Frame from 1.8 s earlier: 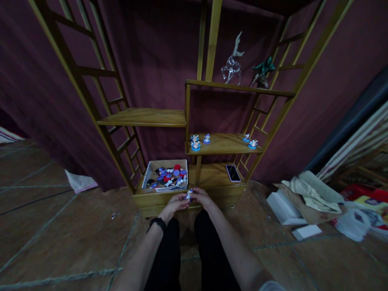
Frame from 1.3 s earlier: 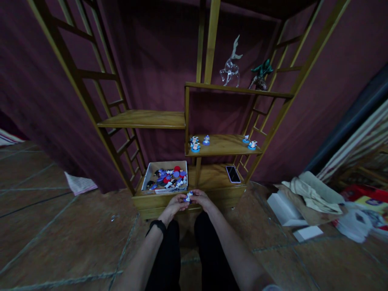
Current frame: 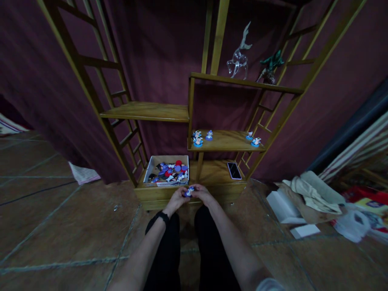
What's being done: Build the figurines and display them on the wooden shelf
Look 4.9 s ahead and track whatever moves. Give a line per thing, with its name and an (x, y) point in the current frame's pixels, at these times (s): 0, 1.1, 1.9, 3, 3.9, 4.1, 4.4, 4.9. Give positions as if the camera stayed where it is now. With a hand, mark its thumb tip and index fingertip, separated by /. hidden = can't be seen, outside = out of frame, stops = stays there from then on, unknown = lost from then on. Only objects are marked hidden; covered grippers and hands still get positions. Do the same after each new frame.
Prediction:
left hand: (191, 199)/(189, 193) (186, 200)/(189, 195) (193, 198)/(192, 196) (193, 199)/(189, 195) (193, 197)/(190, 194) (192, 196)/(189, 194) (190, 191)/(189, 194) (188, 191)/(188, 194)

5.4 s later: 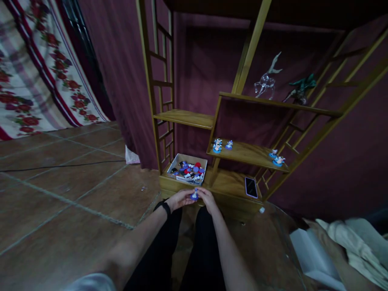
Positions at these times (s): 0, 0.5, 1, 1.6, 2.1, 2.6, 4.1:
small white and purple figurine with round purple base: (195, 195) (185, 208) (191, 212) (194, 209) (189, 205) (187, 202) (187, 199)
left hand: (195, 190)/(196, 193) (185, 203)/(187, 205) (191, 208)/(193, 210) (192, 205)/(195, 207) (188, 203)/(189, 203) (186, 197)/(189, 200) (186, 194)/(189, 197)
right hand: (197, 191)/(195, 188) (187, 204)/(185, 200) (195, 210)/(194, 204) (197, 208)/(197, 202) (192, 204)/(192, 198) (191, 199)/(189, 196) (191, 195)/(188, 195)

